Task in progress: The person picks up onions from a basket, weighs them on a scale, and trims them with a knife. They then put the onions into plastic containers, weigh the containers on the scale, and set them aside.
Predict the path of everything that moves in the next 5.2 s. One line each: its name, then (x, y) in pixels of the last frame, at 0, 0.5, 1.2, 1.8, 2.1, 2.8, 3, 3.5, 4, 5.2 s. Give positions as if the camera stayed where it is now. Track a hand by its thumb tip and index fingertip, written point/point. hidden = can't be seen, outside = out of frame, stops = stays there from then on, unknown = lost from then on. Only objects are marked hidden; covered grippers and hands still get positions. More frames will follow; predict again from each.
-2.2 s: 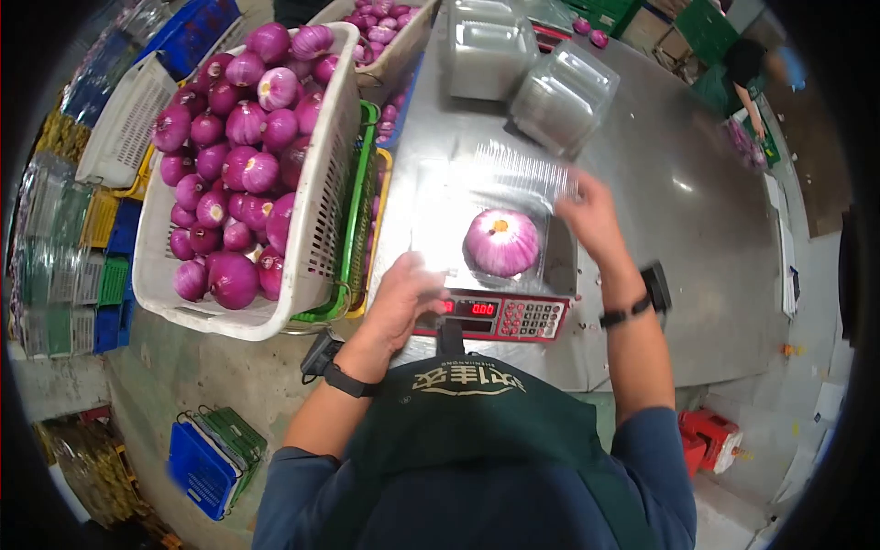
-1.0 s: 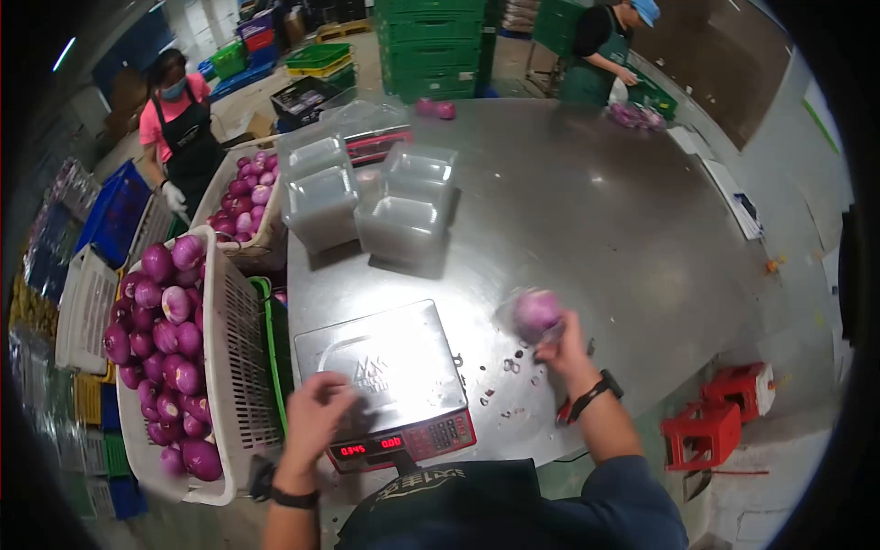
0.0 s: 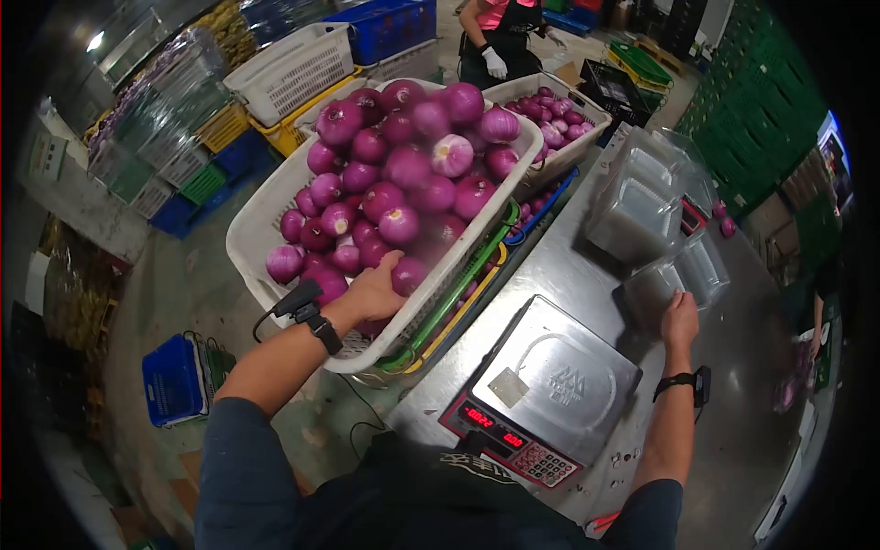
red onion: (408, 275) (407, 279) (456, 362) (530, 427) (527, 429) (516, 423) (530, 424) (549, 450) (566, 507) (577, 529)
clear plastic clamshell container: (674, 279) (579, 371) stops
red-handled knife: (605, 521) (605, 521) (605, 521) (605, 521) (605, 521) (626, 515) (632, 509) (578, 532) (563, 543) outside
left hand: (421, 305)/(397, 255) (419, 300)/(390, 266) (412, 430)/(446, 319) (521, 426)/(535, 392) (511, 401)/(543, 409) (478, 404)/(550, 414) (508, 404)/(568, 419) (547, 493)/(586, 447) outside/(616, 496) (597, 546)/(606, 539)
right hand: (676, 289)/(677, 300) (598, 403)/(599, 406) (433, 456)/(512, 357) (501, 492)/(554, 408) (516, 501)/(548, 418) (608, 517)/(620, 525) (615, 518)/(624, 520) (561, 527)/(578, 519) outside/(570, 549) outside

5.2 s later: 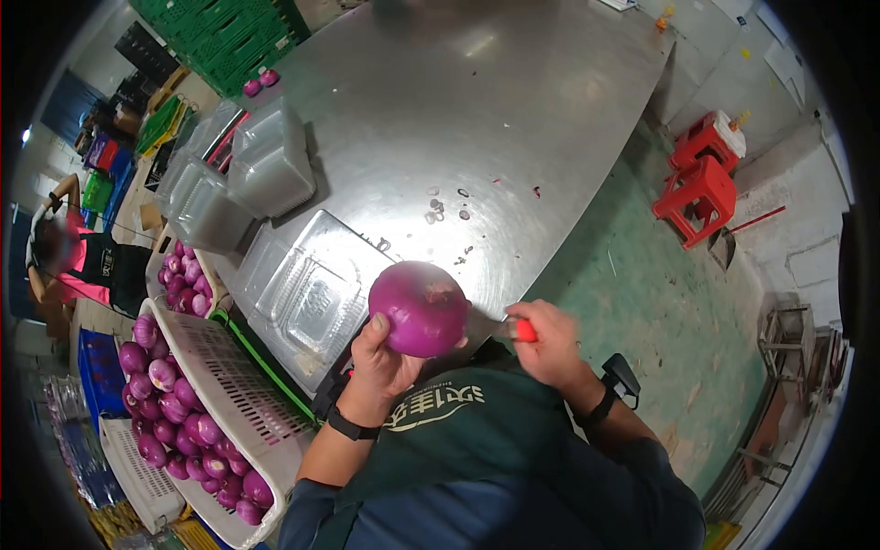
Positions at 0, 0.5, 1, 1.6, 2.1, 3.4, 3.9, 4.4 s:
red onion: (418, 309) (417, 320) (423, 327) (384, 330) (278, 329) (297, 322) (297, 322) (361, 254)
clear plastic clamshell container: (305, 286) (305, 286) (305, 286) (305, 286) (305, 286) (324, 280) (339, 282) (383, 250)
red-handled knife: (506, 330) (450, 326) (496, 311) (609, 269) (453, 226) (416, 257) stops
left hand: (379, 317)/(424, 277) (356, 317)/(431, 292) (357, 294)/(441, 287) (305, 310)/(394, 280) (288, 329)/(255, 305) (291, 388)/(292, 381) (294, 367)/(298, 369) (333, 306)/(333, 309)
right hand: (517, 330)/(512, 313) (481, 322)/(472, 305) (515, 308)/(505, 294) (596, 266)/(601, 274) (481, 248)/(478, 223) (286, 239)/(291, 222) (352, 303)/(343, 272) (377, 249)/(388, 225)

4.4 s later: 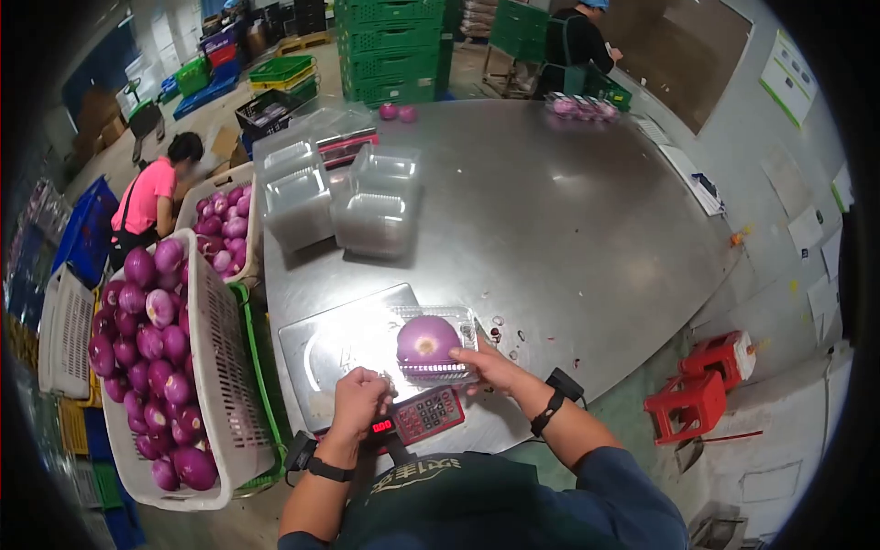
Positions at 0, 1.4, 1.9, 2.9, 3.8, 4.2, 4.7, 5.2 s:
red onion: (428, 346) (588, 164) stops
clear plastic clamshell container: (433, 344) (587, 166) stops
red onion: (194, 466) (192, 467) (166, 457) (319, 425) (324, 409) (323, 418) (367, 433) (468, 431)
clear plastic clamshell container: hidden (370, 205) (346, 333) (348, 349) stops
red-handled knife: (492, 373) (492, 373) (492, 373) (492, 373) (492, 373) (492, 373) (502, 357) (506, 457)
left hand: (386, 380)/(383, 380) (208, 459)/(173, 453) (174, 462)/(156, 437) (315, 471)/(272, 418) (337, 466)/(286, 389) (312, 464)/(321, 399) (354, 471)/(352, 391) (478, 472)/(466, 386)
right hand: (453, 357)/(462, 335) (366, 204)/(381, 208) (370, 346)/(372, 345) (350, 400)/(294, 401) (351, 388)/(299, 393) (351, 410)/(360, 433) (510, 383)/(518, 368) (512, 464)/(519, 444)

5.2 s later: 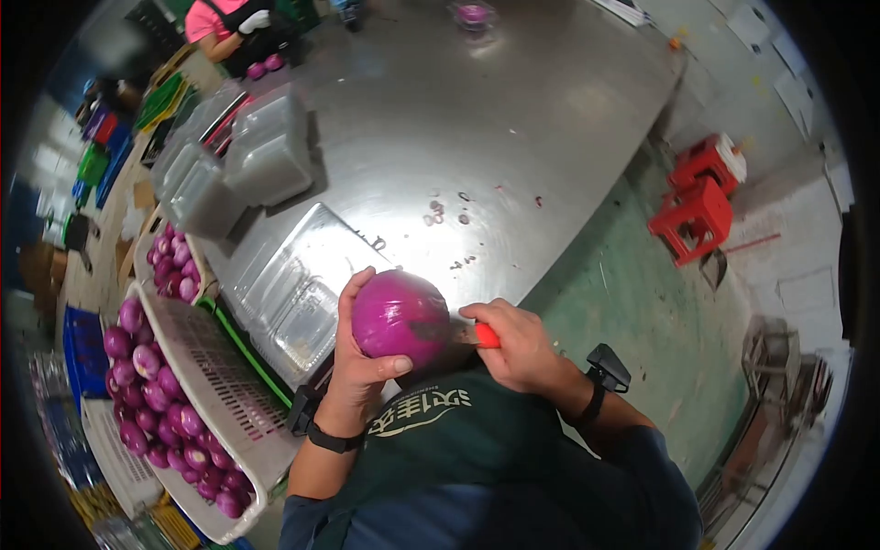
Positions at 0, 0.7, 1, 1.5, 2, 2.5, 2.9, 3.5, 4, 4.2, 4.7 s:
red onion: (400, 320) (458, 318) (461, 321) (402, 316) (393, 325) (372, 325) (320, 339) (292, 322) (289, 331) stops
clear plastic clamshell container: (291, 296) (291, 296) (291, 296) (291, 296) (291, 296) (291, 296) (291, 296) (291, 296) (292, 308) (288, 299) (302, 321)
red-handled knife: (465, 334) (517, 331) (587, 333) (531, 214) (521, 211) (428, 249) stops
left hand: (412, 365)/(373, 271) (480, 367)/(455, 263) (477, 369)/(458, 259) (395, 351)/(383, 264) (400, 356)/(373, 279) (384, 349)/(343, 287) (309, 367)/(277, 312) (303, 333)/(252, 313) (271, 413)/(263, 408) (286, 403)/(285, 393) (287, 386)/(287, 388)
right hand: (476, 340)/(467, 312) (531, 339)/(527, 316) (577, 330)/(579, 325) (525, 249)/(534, 232) (541, 237)/(543, 221) (402, 299)/(394, 259) (466, 243)/(468, 229) (365, 229)/(367, 217) (266, 249)/(281, 228) (263, 245)/(271, 218) (341, 317)/(328, 283)

